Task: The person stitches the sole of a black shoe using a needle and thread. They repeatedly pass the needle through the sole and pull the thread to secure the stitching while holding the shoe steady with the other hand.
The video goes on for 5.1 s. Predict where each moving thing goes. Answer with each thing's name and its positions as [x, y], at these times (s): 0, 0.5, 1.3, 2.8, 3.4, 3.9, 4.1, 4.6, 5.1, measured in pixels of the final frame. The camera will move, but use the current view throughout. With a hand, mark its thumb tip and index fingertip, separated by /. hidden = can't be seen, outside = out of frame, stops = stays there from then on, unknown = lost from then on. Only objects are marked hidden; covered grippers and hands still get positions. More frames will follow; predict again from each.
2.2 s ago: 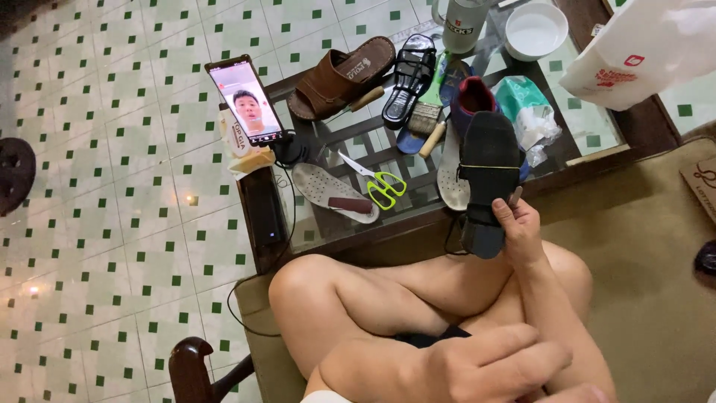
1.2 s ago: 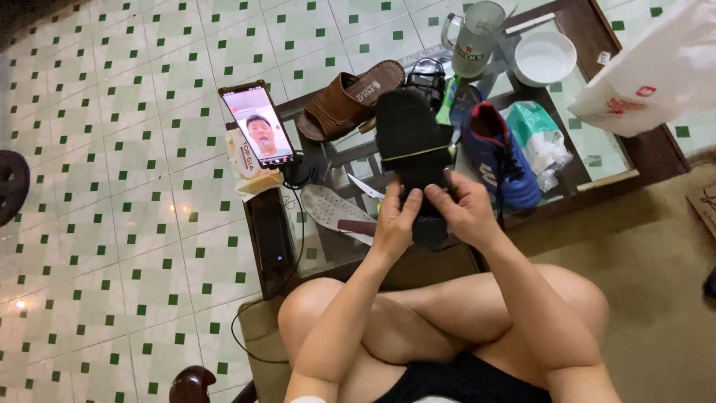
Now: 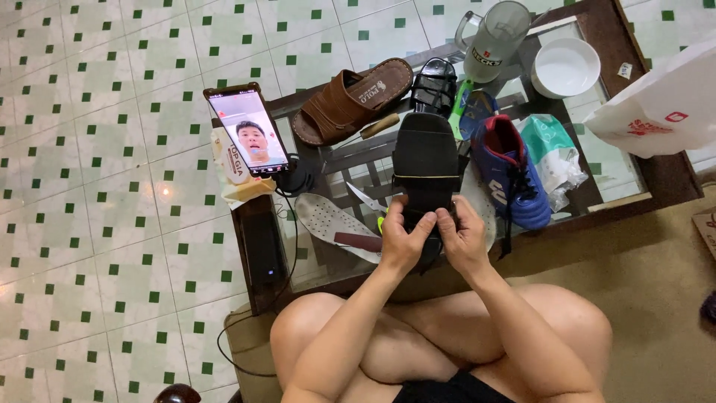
black sandal with rubber band: [426, 186] [406, 190] [397, 185] [414, 195] [405, 194] [406, 193] [408, 192] [411, 195] [404, 195]
metal tweezers: hidden hidden [470, 219] [495, 197] [482, 204] [472, 210] [468, 213] [480, 196] [490, 192]
black shoelace: hidden [439, 215] [442, 222] [459, 199] [450, 226] [439, 224] [440, 223] [449, 209] [454, 204]
left hand: [437, 216]/[423, 201] [436, 214]/[409, 185] [406, 209]/[401, 196] [443, 225]/[420, 208] [426, 219]/[415, 202] [424, 221]/[413, 205] [425, 221]/[415, 211] [434, 228]/[418, 210] [429, 221]/[415, 203]
right hand: [440, 209]/[434, 220] [437, 212]/[437, 226] [448, 228]/[449, 231] [474, 202]/[460, 195] [446, 232]/[442, 203] [441, 225]/[437, 231] [447, 218]/[441, 218] [458, 206]/[446, 206] [466, 200]/[456, 191]

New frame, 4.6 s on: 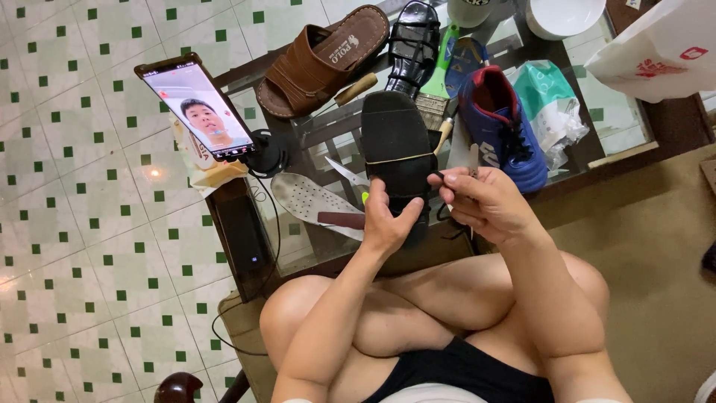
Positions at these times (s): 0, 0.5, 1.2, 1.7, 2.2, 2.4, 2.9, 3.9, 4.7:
black sandal with rubber band: [397, 167] [391, 167] [393, 173] [388, 172] [394, 171] [394, 174] [391, 179] [404, 185] [411, 185]
metal tweezers: [473, 165] [484, 158] hidden hidden [439, 221] [458, 209] [507, 175] [486, 199] [470, 187]
black shoelace: [440, 181] [445, 175] [437, 184] [431, 182] [432, 190] [438, 190] [430, 200] [440, 205] [442, 211]
left hand: [424, 202]/[406, 182] [419, 194]/[404, 174] [413, 196]/[404, 182] [415, 197]/[398, 179] [420, 201]/[404, 192] [420, 198]/[410, 191] [409, 203]/[409, 184] [417, 224]/[417, 200] [421, 223]/[418, 199]
right hand: [449, 177]/[436, 177] [458, 170]/[447, 160] [458, 176]/[442, 182] [426, 197]/[422, 196] [428, 197]/[426, 196] [446, 192]/[443, 190] [495, 173]/[478, 174] [503, 198]/[473, 203] [482, 173]/[459, 195]

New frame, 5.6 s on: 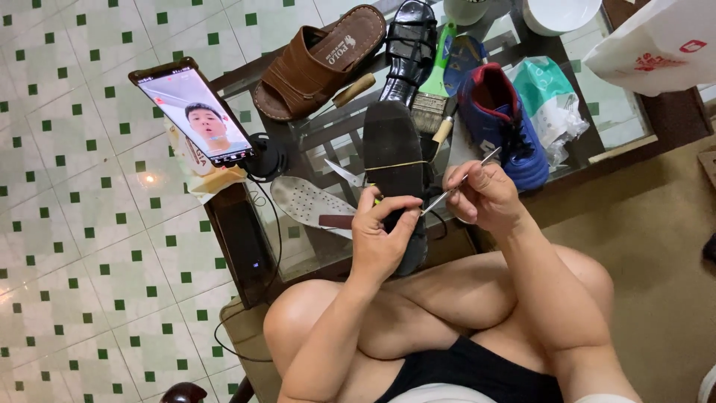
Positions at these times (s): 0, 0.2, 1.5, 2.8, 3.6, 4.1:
black sandal with rubber band: [395, 179] [400, 179] [394, 184] [391, 181] [371, 171] [386, 177]
metal tweezers: [460, 182] [461, 181] [470, 197] [459, 209] [457, 209] [449, 218]
black shoelace: [437, 221] [439, 221] [436, 218] [431, 218] [428, 205] [430, 208]
left hand: [416, 210]/[418, 202] [417, 210]/[423, 205] [401, 205]/[410, 216] [400, 201]/[409, 211] [392, 196]/[390, 190] [393, 198]/[393, 189]
right hand: [476, 161]/[451, 183] [478, 160]/[454, 181] [491, 186]/[463, 195] [459, 203]/[438, 214] [459, 206]/[438, 210] [474, 229]/[445, 217]

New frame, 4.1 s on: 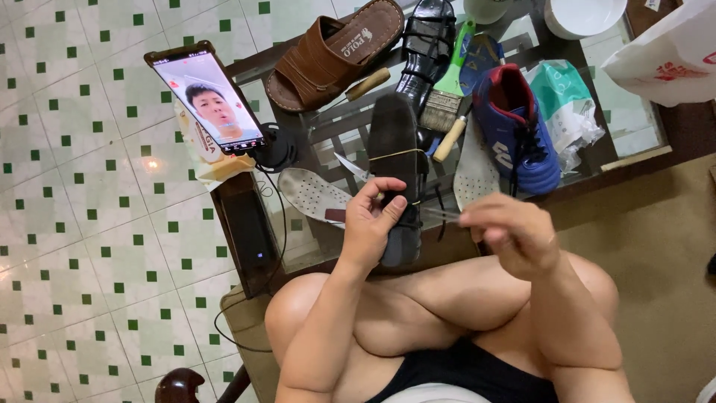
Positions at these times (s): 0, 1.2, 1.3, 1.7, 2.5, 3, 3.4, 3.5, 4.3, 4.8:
black sandal with rubber band: [397, 174] [383, 171] [366, 164] [375, 166] [372, 171] [376, 170] [378, 173] [370, 172] [366, 170] [375, 172]
metal tweezers: [464, 219] [483, 209] [476, 213] [487, 217] [475, 227] [476, 236] [482, 230] [481, 225] [479, 232] [486, 228]
black shoelace: [441, 207] [438, 197] [432, 192] [428, 194] [426, 195] [428, 194] [431, 194] [429, 193] [423, 189] [433, 187]
left hand: [404, 196]/[404, 186] [408, 200]/[404, 194] [400, 194]/[394, 189] [398, 195]/[392, 190] [401, 199]/[395, 196] [406, 201]/[400, 198] [407, 203]/[400, 200] [402, 200]/[394, 197] [398, 200]/[390, 197] [407, 202]/[399, 200]
right hand: [490, 232]/[459, 218] [479, 201]/[459, 211] [467, 207]/[451, 227] [498, 217]/[468, 213] [477, 225]/[453, 214] [460, 224]/[443, 217] [459, 215]/[446, 214] [456, 214]/[445, 218] [468, 226]/[447, 216] [466, 218]/[448, 218]

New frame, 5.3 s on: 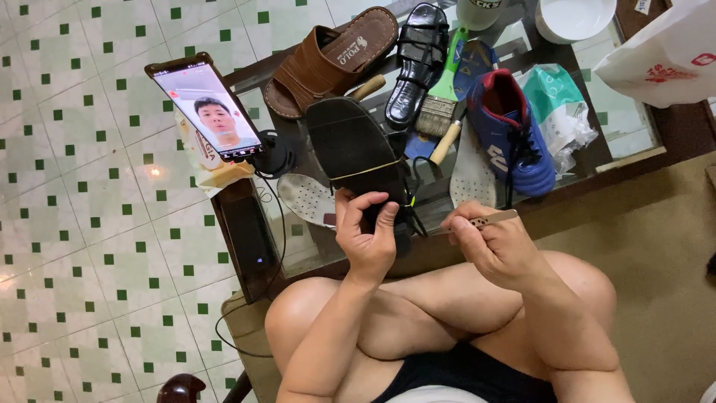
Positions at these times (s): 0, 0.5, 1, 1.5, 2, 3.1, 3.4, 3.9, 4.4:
black sandal with rubber band: [364, 175] [351, 171] [359, 173] [368, 176] [366, 167] [404, 219] [405, 218] [404, 196] [393, 183]
metal tweezers: [475, 223] [490, 234] [470, 230] [481, 232] [490, 245] [465, 269] [462, 269] [486, 237] [477, 218]
black shoelace: [417, 185] [415, 179] [422, 183] [426, 182] [424, 223] [444, 190] [445, 188] [439, 190] [434, 172]
left hand: [396, 201]/[387, 199] [384, 198]/[377, 195] [395, 204]/[386, 202] [399, 205]/[389, 203] [391, 204]/[381, 200] [398, 202]/[400, 197] [401, 206]/[402, 199] [408, 214]/[399, 205] [404, 211]/[392, 201]
right hand: [460, 218]/[445, 231] [475, 228]/[454, 223] [460, 225]/[437, 218] [465, 221]/[447, 223] [483, 247]/[457, 236] [458, 283]/[437, 257] [455, 282]/[434, 255] [495, 238]/[459, 234] [492, 207]/[468, 224]

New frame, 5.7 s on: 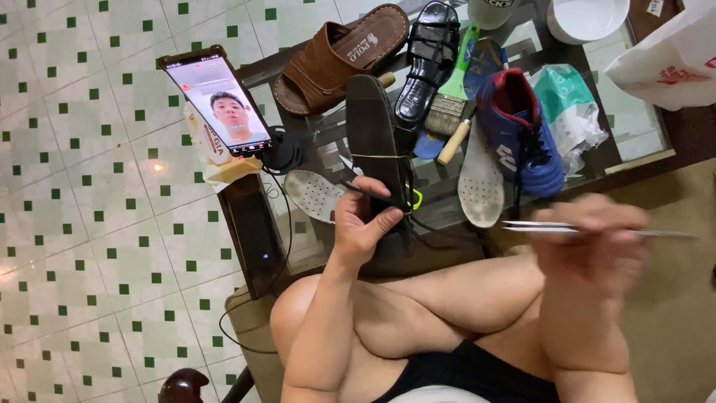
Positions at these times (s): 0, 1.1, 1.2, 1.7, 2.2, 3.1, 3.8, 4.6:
black sandal with rubber band: [377, 166] [389, 169] [397, 173] [388, 170] [351, 165] [386, 169] [419, 177] [416, 174]
metal tweezers: [596, 231] [489, 227] [487, 227] [480, 205] [472, 183] hidden hidden hidden
black shoelace: [403, 212] [401, 212] [407, 214] [431, 222] [427, 212] [429, 224] [437, 216] [440, 219]
left hand: [399, 214]/[384, 197] [410, 223]/[395, 212] [417, 226]/[403, 213] [414, 220]/[398, 206] [382, 217]/[365, 206] [410, 206]/[406, 194] [400, 207]/[391, 187] [423, 217]/[394, 179]
right hand: [628, 237]/[601, 230] [483, 220]/[461, 222] [480, 220]/[462, 225] [467, 204]/[470, 234] [463, 190]/[477, 209] [439, 223]/[442, 235] [442, 206]/[447, 220] [447, 215]/[457, 231]

